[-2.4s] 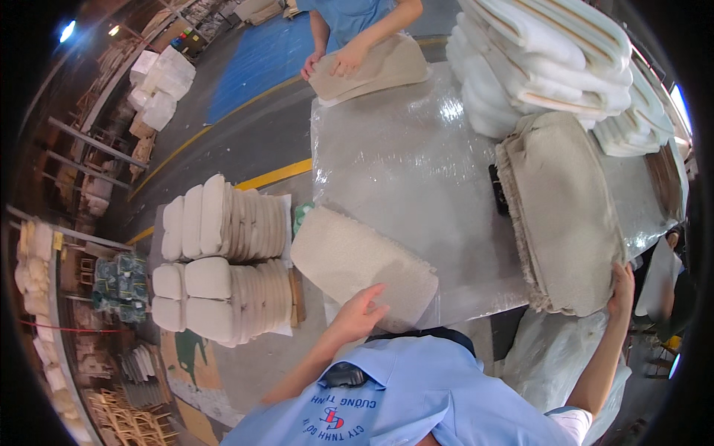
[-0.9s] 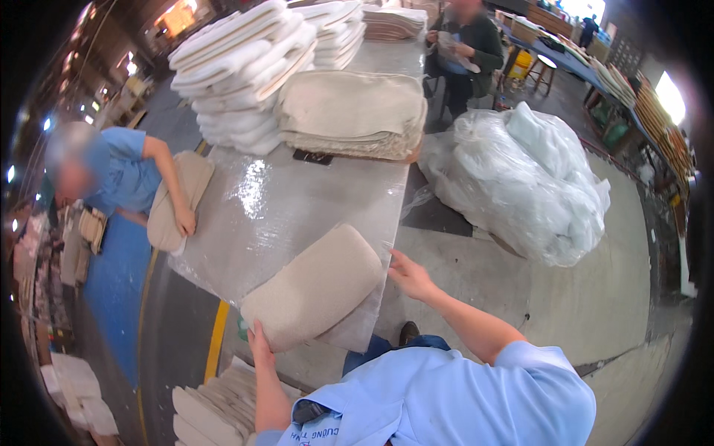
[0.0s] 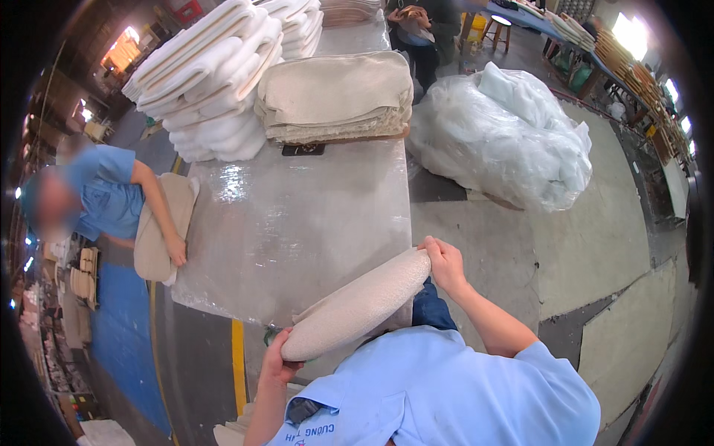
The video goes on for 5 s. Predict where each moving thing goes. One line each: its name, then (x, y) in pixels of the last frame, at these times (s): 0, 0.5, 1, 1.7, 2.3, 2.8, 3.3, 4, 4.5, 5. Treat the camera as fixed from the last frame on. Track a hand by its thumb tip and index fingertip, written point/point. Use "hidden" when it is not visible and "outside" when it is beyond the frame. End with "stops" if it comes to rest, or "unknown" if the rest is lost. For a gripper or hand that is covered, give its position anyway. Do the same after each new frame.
beige fabric-covered cushion: (357, 304) (368, 302) (367, 292) (397, 292) (402, 285) (410, 305) (404, 302) (413, 305) (416, 307) (412, 311)
left hand: (279, 329)/(290, 327) (301, 326)/(310, 325) (353, 275)/(341, 262) (393, 257)/(384, 256) (398, 247)/(395, 243) (400, 255)/(400, 248) (414, 254)/(411, 255) (430, 255)/(424, 257) (431, 263)/(425, 261) (428, 262)/(420, 258)
right hand: (428, 235)/(422, 245) (441, 231)/(433, 240) (429, 225)/(421, 238) (422, 266)/(420, 258) (431, 259)/(418, 255) (417, 266)/(405, 264) (424, 274)/(413, 272) (434, 261)/(425, 267) (443, 263)/(433, 269) (438, 260)/(431, 266)

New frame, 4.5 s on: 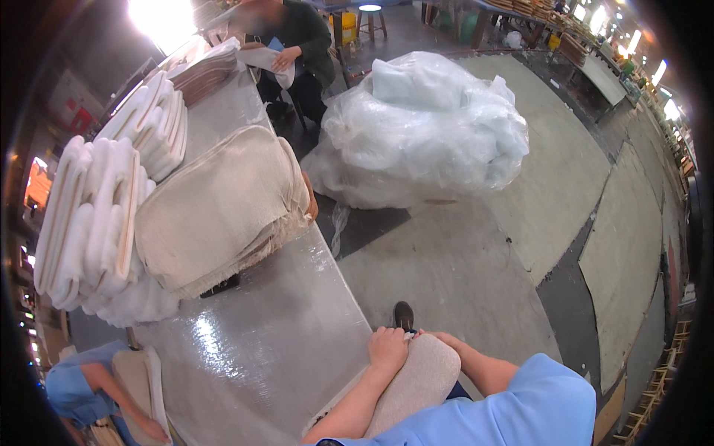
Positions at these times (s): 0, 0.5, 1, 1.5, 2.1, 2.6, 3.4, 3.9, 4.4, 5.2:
beige fabric-covered cushion: (413, 387) (410, 394) (418, 395) (406, 386) (375, 388) (367, 392) (334, 391) (381, 412) (380, 403) (378, 415)
left hand: (407, 339)/(400, 339) (404, 341)/(394, 338) (403, 339)/(396, 341) (417, 333)/(417, 322) (345, 422)/(344, 402) (282, 426)/(293, 415) outside/(293, 425) (353, 424)/(347, 407) (348, 375)/(344, 379) (308, 434)/(311, 428)
right hand: (419, 330)/(412, 340) (412, 329)/(408, 340) (409, 338)/(404, 343) (412, 336)/(405, 340) (413, 318)/(408, 328) (406, 339)/(405, 341) (432, 299)/(410, 291) (401, 352)/(403, 342) (373, 349)/(376, 343) (411, 339)/(403, 336)

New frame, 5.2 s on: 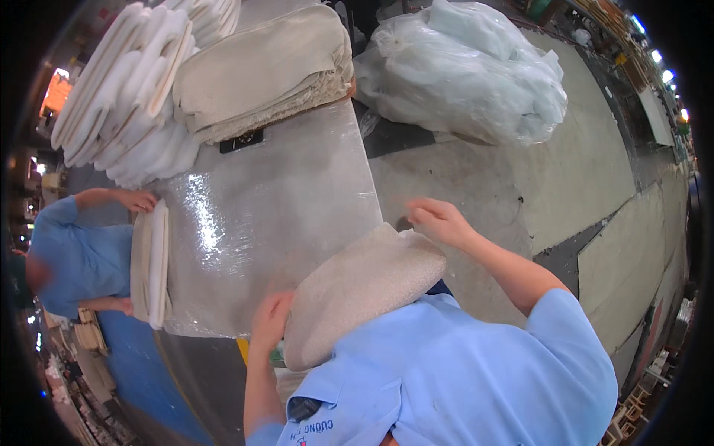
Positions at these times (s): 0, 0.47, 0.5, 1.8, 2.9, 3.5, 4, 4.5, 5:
beige fabric-covered cushion: (363, 292) (357, 283) (356, 284) (377, 276) (366, 292) (376, 307) (362, 289) (377, 280) (390, 270)
left hand: (287, 303)/(291, 300) (304, 344)/(292, 328) (309, 347)/(294, 328) (366, 317)/(368, 286) (420, 242)/(403, 251) (407, 250)/(395, 254) (400, 242)/(387, 246) (395, 244)/(385, 250) (394, 226)/(392, 219)
right hand: (413, 214)/(405, 213) (428, 224)/(406, 231) (428, 224)/(406, 231) (417, 236)/(397, 237) (411, 245)/(391, 248) (389, 253)/(386, 260) (402, 244)/(395, 250) (442, 236)/(420, 234) (442, 239)/(424, 234)

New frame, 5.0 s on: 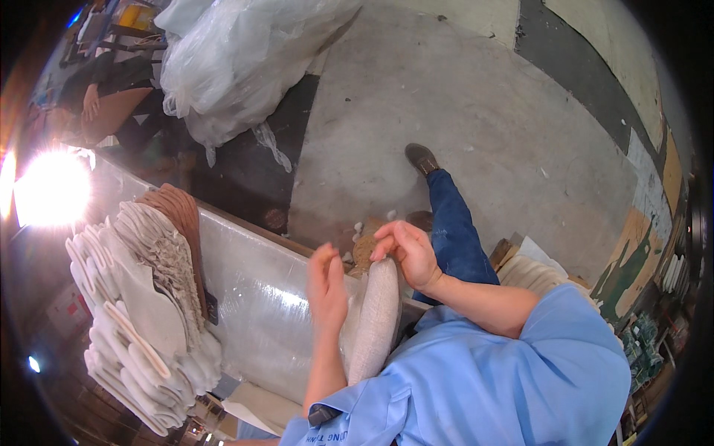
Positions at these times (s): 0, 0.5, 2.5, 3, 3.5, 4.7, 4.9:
beige fabric-covered cushion: (374, 321) (364, 331) (395, 315) (388, 310) (387, 319) (318, 347) (330, 326)
left hand: (343, 268)/(339, 254) (365, 389)/(333, 377) (370, 316)/(361, 302) (354, 318)/(356, 317) (334, 342)/(339, 338) outside/(295, 431) (319, 444)/(293, 408)
right hand: (398, 223)/(376, 236) (375, 229)/(364, 258) (361, 275)/(366, 259) (354, 272)/(358, 259) (351, 267)/(344, 247) (332, 167)/(299, 199) (353, 118)/(322, 155)

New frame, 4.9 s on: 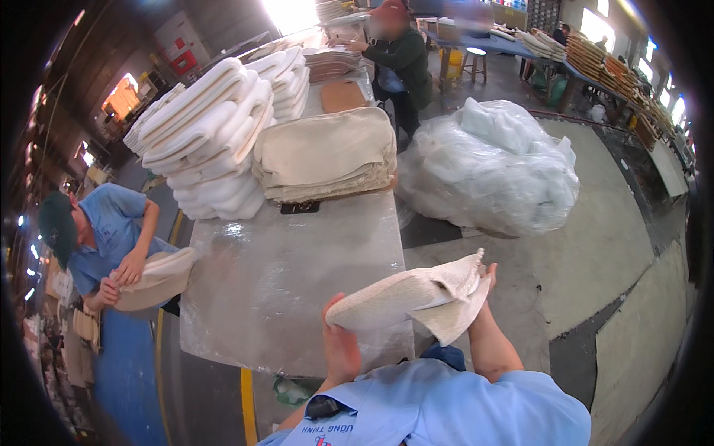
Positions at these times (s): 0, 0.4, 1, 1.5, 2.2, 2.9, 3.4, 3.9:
beige fabric-covered cushion: (411, 297) (413, 313) (424, 307) (374, 290) (372, 296) (362, 293) (355, 296) (346, 301)
left hand: (331, 324)/(337, 293) (311, 302)/(319, 290) (338, 288)/(340, 272) (290, 234)/(299, 226) (351, 284)/(353, 283) (323, 247)/(309, 231) (310, 241)/(304, 229) (297, 245)/(292, 237)
right hand: (496, 260)/(471, 257) (511, 272)/(492, 274) (508, 279)/(494, 282) (438, 325)/(445, 292) (345, 263)/(362, 228) (336, 234)/(334, 220) (325, 227)/(325, 238) (310, 248)/(313, 241)

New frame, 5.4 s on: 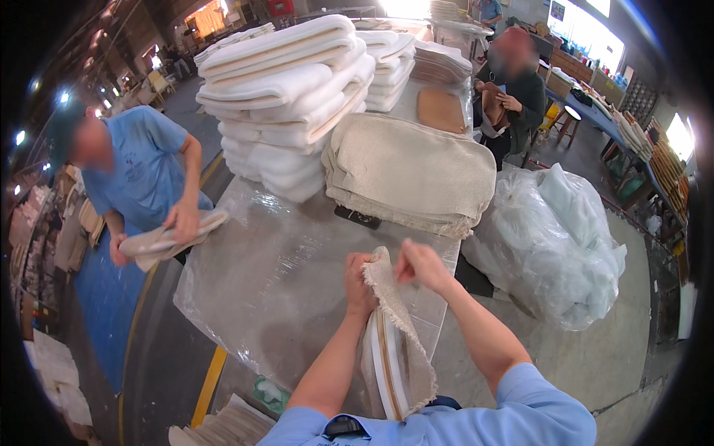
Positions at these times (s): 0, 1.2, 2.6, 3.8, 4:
beige fabric-covered cushion: (393, 340) (377, 341) (361, 332) (365, 355) (337, 363)
left hand: (381, 266)/(376, 262) (371, 261)/(358, 271) (326, 306)/(331, 314) (305, 410)/(292, 367) (230, 405)/(240, 375)
right hand: (399, 248)/(392, 262) (361, 245)/(360, 253) (384, 336)/(363, 343) (426, 312)/(402, 305) (352, 343)/(362, 333)

